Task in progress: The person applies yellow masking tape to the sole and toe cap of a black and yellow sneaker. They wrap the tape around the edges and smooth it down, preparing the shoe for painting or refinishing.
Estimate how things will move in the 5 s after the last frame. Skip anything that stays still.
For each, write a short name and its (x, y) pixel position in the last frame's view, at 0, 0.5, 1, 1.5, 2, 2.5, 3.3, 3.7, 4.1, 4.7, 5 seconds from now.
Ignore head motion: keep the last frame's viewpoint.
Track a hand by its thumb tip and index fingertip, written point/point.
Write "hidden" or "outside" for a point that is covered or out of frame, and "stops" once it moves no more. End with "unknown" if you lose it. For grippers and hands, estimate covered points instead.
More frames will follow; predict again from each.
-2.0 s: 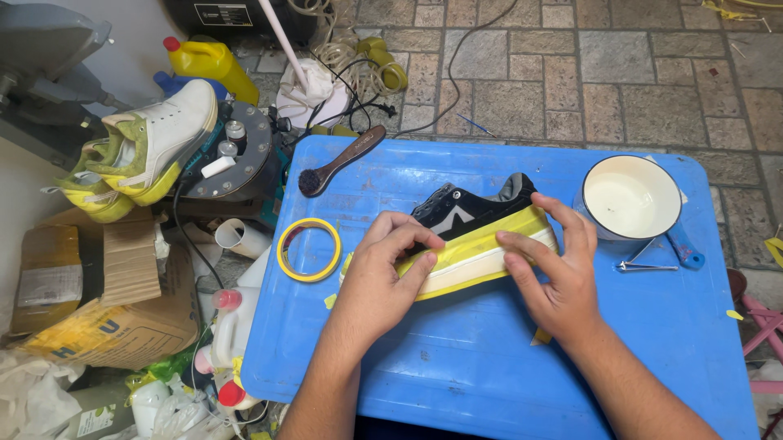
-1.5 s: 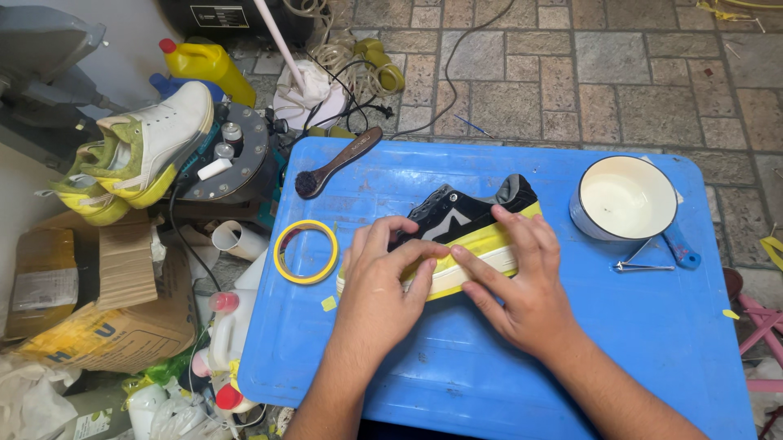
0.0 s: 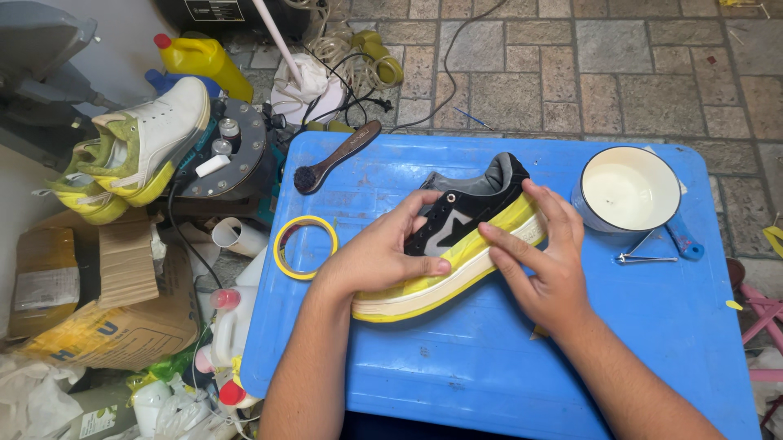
black sneaker with yellow-taped sole: (450, 240) (451, 235) (444, 235) (438, 231) (436, 231) (438, 227) (446, 257) (447, 263) (445, 245) (445, 214) (451, 208)
roll of yellow masking tape: (306, 247) (306, 247) (306, 247) (306, 247) (306, 247) (306, 247) (306, 247) (306, 247) (306, 247) (293, 253) (317, 261)
left hand: (451, 271)/(448, 198) (452, 256)/(441, 201) (428, 252)/(435, 177) (427, 262)/(426, 181) (422, 258)/(418, 181) (417, 261)/(411, 236) (425, 351)/(355, 274) (437, 362)/(358, 282) (475, 340)/(416, 285) (350, 228)/(320, 205) (333, 239)/(327, 236)
right hand: (490, 256)/(483, 229) (481, 273)/(476, 242) (463, 281)/(456, 249) (455, 287)/(449, 247) (455, 284)/(447, 246) (463, 277)/(449, 241) (508, 248)/(527, 192) (504, 261)/(517, 199) (486, 259)/(488, 219) (498, 253)/(495, 223) (501, 252)/(497, 225)

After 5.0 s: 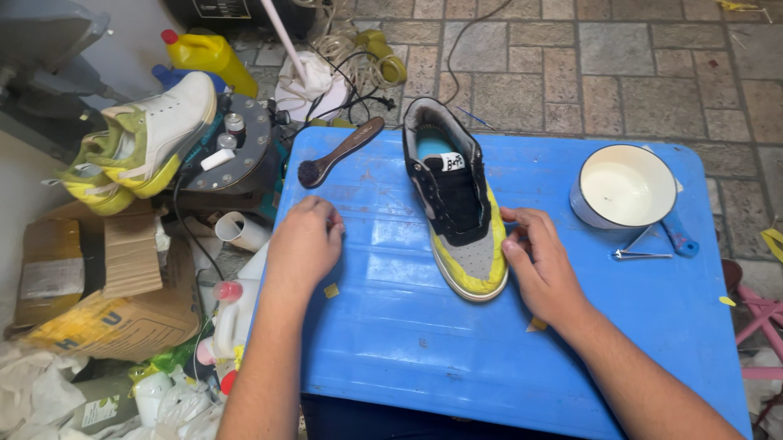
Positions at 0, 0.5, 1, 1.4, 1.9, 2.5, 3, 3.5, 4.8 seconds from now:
roll of yellow masking tape: (324, 249) (372, 264) (527, 302) (536, 280) (531, 282) (535, 275) (529, 273) (529, 277) (536, 289)
left hand: (340, 228)/(335, 225) (369, 240)/(365, 239) (453, 292)/(458, 293) (461, 284)/(460, 289) (458, 279)/(453, 283) (463, 278)/(451, 286) (450, 293)/(452, 270) (455, 283)/(440, 264) (462, 283)/(459, 277)
right hand: (508, 244)/(504, 216) (509, 270)/(514, 238) (531, 335)/(542, 300) (535, 303)/(537, 260) (529, 307)/(530, 267) (540, 286)/(534, 236) (536, 287)/(532, 225) (537, 254)/(535, 243) (544, 256)/(543, 244)

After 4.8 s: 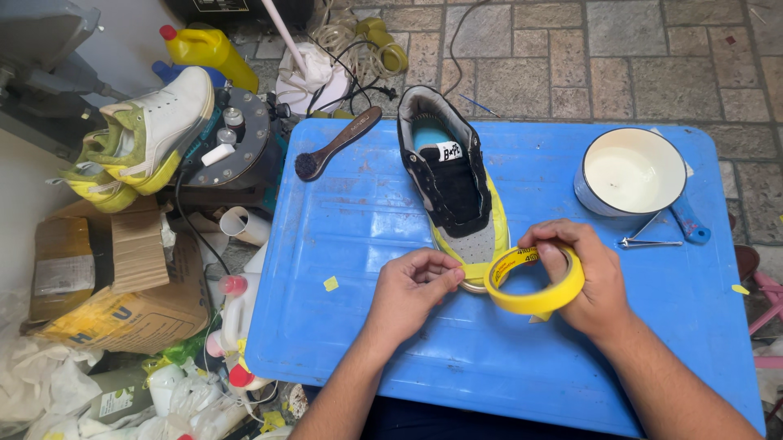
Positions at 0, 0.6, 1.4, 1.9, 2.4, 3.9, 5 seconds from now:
roll of yellow masking tape: (535, 279) (533, 270) (539, 273) (547, 266) (554, 258) (557, 235) (561, 236)
small yellow-wrapped cutting blade: (541, 315) (541, 315) (541, 315) (541, 315) (541, 315) (541, 315) (540, 285)
left hand: (461, 274)/(458, 268) (461, 271)/(445, 274) (473, 284)/(467, 274) (475, 277)/(469, 268) (479, 274)/(508, 206) (497, 267)/(498, 228) (533, 248)/(535, 240)
right hand: (543, 246)/(542, 233) (548, 244)/(545, 242) (552, 251)/(555, 253) (558, 244)/(556, 245) (566, 240)/(566, 245) (554, 214)/(567, 206) (538, 314)/(551, 305)

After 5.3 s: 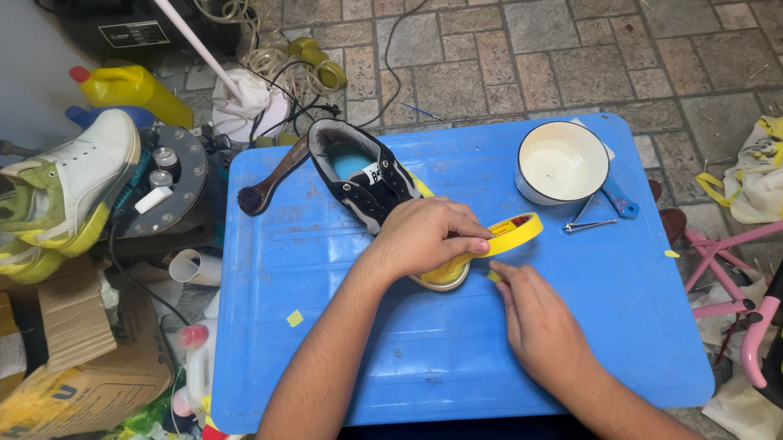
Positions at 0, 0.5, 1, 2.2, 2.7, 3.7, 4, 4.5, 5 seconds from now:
roll of yellow masking tape: (508, 233) (508, 233) (504, 221) (372, 316) stops
small yellow-wrapped cutting blade: (495, 276) (482, 260) (479, 266) (564, 272) stops
left hand: (484, 250)/(484, 240) (483, 253)/(484, 242) (488, 244)/(490, 235) (446, 273)/(437, 262) (433, 276)/(433, 261) (424, 280)/(457, 257) (417, 281)/(445, 267) (423, 283)/(434, 266) (433, 280)/(446, 260)
right hand: (499, 293)/(499, 275) (478, 277)/(488, 274) (480, 285)/(490, 283) (468, 262)/(474, 257) (466, 260)/(479, 256) (464, 249)/(471, 247) (475, 256)/(477, 250) (478, 248)/(469, 243) (484, 272)/(458, 260)

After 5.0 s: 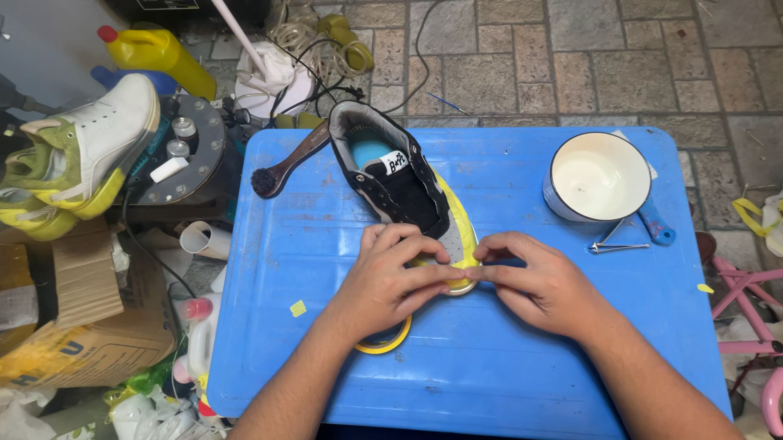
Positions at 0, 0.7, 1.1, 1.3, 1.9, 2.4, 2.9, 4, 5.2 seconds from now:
roll of yellow masking tape: (379, 324) (379, 324) (379, 324) (379, 324) (378, 323) (534, 280) (543, 269) (486, 252) (500, 264)
left hand: (444, 292)/(460, 273) (432, 291)/(441, 278) (427, 290)/(426, 281) (428, 288)/(425, 276) (365, 300)/(362, 275) (446, 279)/(452, 269) (486, 290)/(478, 267) (413, 271)/(415, 274) (423, 278)/(418, 277)
right hand: (500, 287)/(473, 273) (490, 292)/(468, 274) (493, 280)/(484, 268) (489, 285)/(478, 273) (480, 314)/(477, 280) (531, 269)/(558, 259) (540, 250)/(581, 271) (494, 266)/(487, 244) (495, 256)/(511, 239)

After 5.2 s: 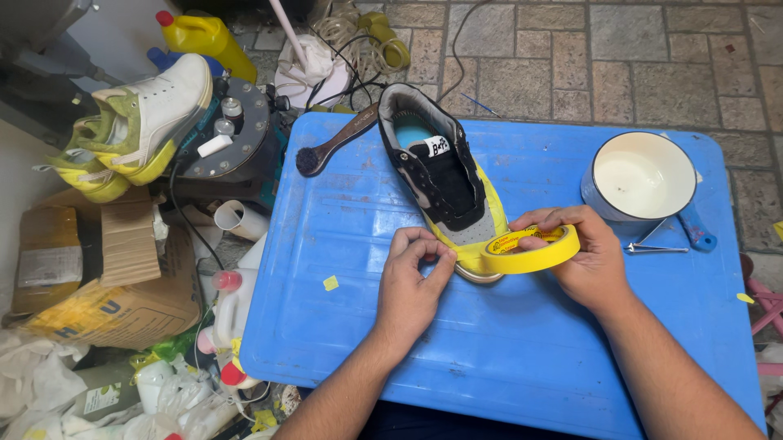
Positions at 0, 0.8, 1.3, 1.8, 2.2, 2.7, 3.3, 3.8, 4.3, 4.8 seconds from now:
roll of yellow masking tape: (530, 248) (531, 247) (532, 234) (529, 233) (538, 229) (543, 228) (546, 233) (560, 235) (554, 242) (547, 241)
small yellow-wrapped cutting blade: hidden hidden hidden hidden hidden hidden hidden hidden (590, 294) (509, 264)
left hand: (452, 256)/(447, 255) (469, 267)/(460, 251) (477, 250)/(461, 244) (480, 249)/(459, 246) (477, 252)/(456, 250) (481, 267)/(500, 249) (479, 280)/(506, 252) (526, 243)/(528, 230) stops
right hand: (525, 241)/(543, 226) (520, 240)/(534, 227) (532, 227)/(545, 223) (533, 230)/(543, 225) (547, 229)/(552, 223) (546, 236)/(555, 220) (550, 241)/(554, 214) (569, 256)/(600, 219) (588, 304)/(602, 293) (501, 282)/(518, 288)

